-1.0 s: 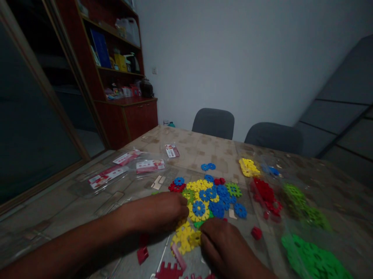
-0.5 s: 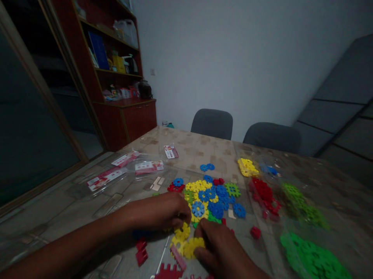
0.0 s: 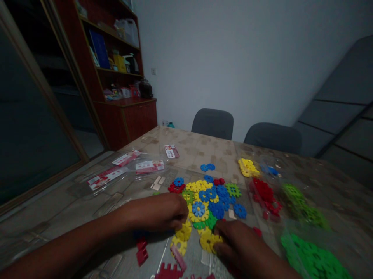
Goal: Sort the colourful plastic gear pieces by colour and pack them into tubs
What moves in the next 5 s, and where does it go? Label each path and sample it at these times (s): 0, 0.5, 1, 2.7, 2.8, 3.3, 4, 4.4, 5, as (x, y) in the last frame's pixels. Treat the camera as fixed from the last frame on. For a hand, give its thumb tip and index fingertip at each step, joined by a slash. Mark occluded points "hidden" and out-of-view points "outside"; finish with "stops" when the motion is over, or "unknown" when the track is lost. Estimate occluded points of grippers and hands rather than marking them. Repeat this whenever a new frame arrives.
small bunch of yellow gears: (210, 240) (202, 237) (203, 237) (267, 159) (249, 165) stops
left hand: (177, 224)/(179, 229) (178, 250)/(187, 228) (179, 243)/(183, 236) (166, 244)/(182, 243) (170, 244)/(183, 243) (171, 251)/(186, 243) (175, 244)/(181, 234) (175, 203)/(176, 206) (180, 212)/(186, 208)
right hand: (222, 247)/(220, 250) (208, 252)/(203, 226) (209, 250)/(207, 233) (265, 159)/(266, 159) (262, 155)/(264, 155) (230, 207)/(223, 205) (209, 216)/(204, 220) (207, 207)/(202, 212) (199, 202)/(196, 193)

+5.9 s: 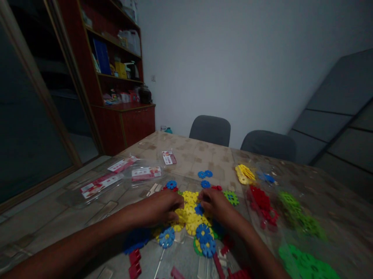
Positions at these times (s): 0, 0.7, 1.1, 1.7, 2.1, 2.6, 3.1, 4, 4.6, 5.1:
bunch of yellow gears: (181, 216) (185, 219) (188, 220) (189, 228) (194, 228) (194, 228) (197, 228) (212, 210) (246, 172) (246, 172)
left hand: (175, 219)/(178, 216) (181, 226)/(186, 215) (182, 231)/(194, 215) (181, 236)/(188, 227) (186, 236)/(191, 228) (189, 241)/(197, 221) (188, 236)/(191, 226) (191, 221)/(194, 211) (185, 210)/(190, 206) (171, 223)/(181, 215)
right hand: (203, 206)/(199, 204) (194, 199)/(196, 194) (189, 196)/(190, 191) (213, 215)/(214, 213) (217, 216)/(213, 213) (219, 219)/(214, 209) (215, 221)/(218, 215) (218, 214)/(217, 212) (254, 169)/(252, 167) (228, 247)/(218, 234)

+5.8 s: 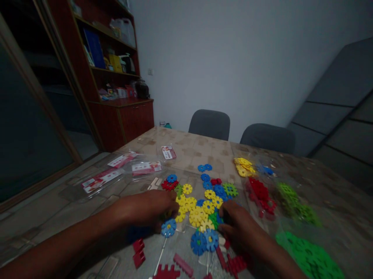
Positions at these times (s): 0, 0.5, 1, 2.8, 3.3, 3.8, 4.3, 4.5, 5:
stack of blue gears: (205, 242) (205, 242) (201, 244) (209, 247) (207, 246) (204, 244) (202, 243) (203, 245) (206, 227)
bunch of blue gears: (138, 233) hidden hidden (141, 227) (139, 224) (144, 215) (144, 216) (144, 216) (194, 222)
blue gear: (168, 228) (168, 238) (170, 239) hidden hidden hidden hidden hidden hidden
left hand: (157, 228)/(175, 223) (166, 234)/(173, 232) (163, 241)/(174, 237) (136, 230)/(137, 224) (131, 229)/(143, 219) (135, 221)/(149, 207) unknown
right hand: (225, 229)/(220, 218) (224, 232)/(219, 216) (214, 252)/(206, 245) (218, 256)/(214, 246) (216, 255)/(213, 247) (212, 253)/(208, 247) (210, 252)/(205, 249) (207, 248)/(205, 248) (203, 231)/(205, 226)

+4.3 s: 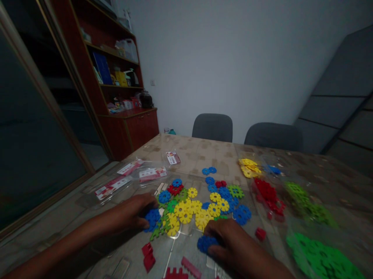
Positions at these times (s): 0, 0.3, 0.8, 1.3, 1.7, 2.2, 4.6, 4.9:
stack of blue gears: (207, 244) (207, 245) (208, 227) (216, 223) (286, 157) (265, 170) stops
bunch of blue gears: (151, 220) (151, 220) (198, 223) hidden hidden hidden hidden hidden
red toothed square plates: (177, 274) (177, 274) hidden hidden hidden hidden (205, 251) (207, 252)
right hand: (217, 255)/(212, 252) (214, 251)/(212, 251) (208, 233)/(210, 228) (212, 230)/(211, 217) (279, 156)/(281, 155) (268, 174)/(263, 173) (215, 246)/(215, 251) unknown

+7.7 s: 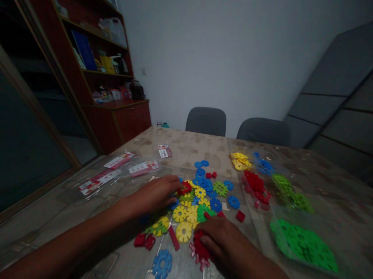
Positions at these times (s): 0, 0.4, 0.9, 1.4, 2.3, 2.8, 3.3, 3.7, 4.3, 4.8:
red toothed square plates: (200, 249) (199, 252) (198, 254) (201, 257) (194, 261) (189, 264) (203, 259) (257, 177) (261, 185) (261, 185)
red gear: (184, 188) (184, 188) (186, 185) (203, 227) hidden hidden hidden hidden hidden hidden
small red blocks: (145, 241) (145, 241) (145, 241) (145, 241) hidden hidden hidden (204, 216) (268, 183) hidden
left hand: (174, 200)/(183, 194) (178, 195)/(181, 195) (182, 189)/(180, 192) (196, 218)/(195, 219) unknown
right hand: (204, 237)/(196, 240) (205, 270)/(195, 236) (208, 270)/(191, 244) (212, 227)/(204, 227) (201, 264)/(190, 245) (192, 261)/(187, 245) (203, 268)/(193, 250) (262, 181)/(255, 171) (276, 183)/(262, 179) (264, 180)/(254, 177)

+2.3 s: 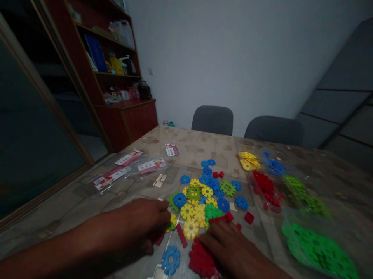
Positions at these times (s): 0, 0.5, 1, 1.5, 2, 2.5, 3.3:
red toothed square plates: (202, 259) (197, 262) (211, 258) (267, 178) (271, 186) stops
small red blocks: hidden hidden hidden (205, 214) (271, 185) hidden hidden
right hand: (209, 263)/(198, 243) (199, 259)/(194, 243) (211, 267)/(200, 248) (272, 182)/(264, 171) (287, 184)/(272, 180) (275, 181)/(263, 178) (275, 180)/(265, 179)

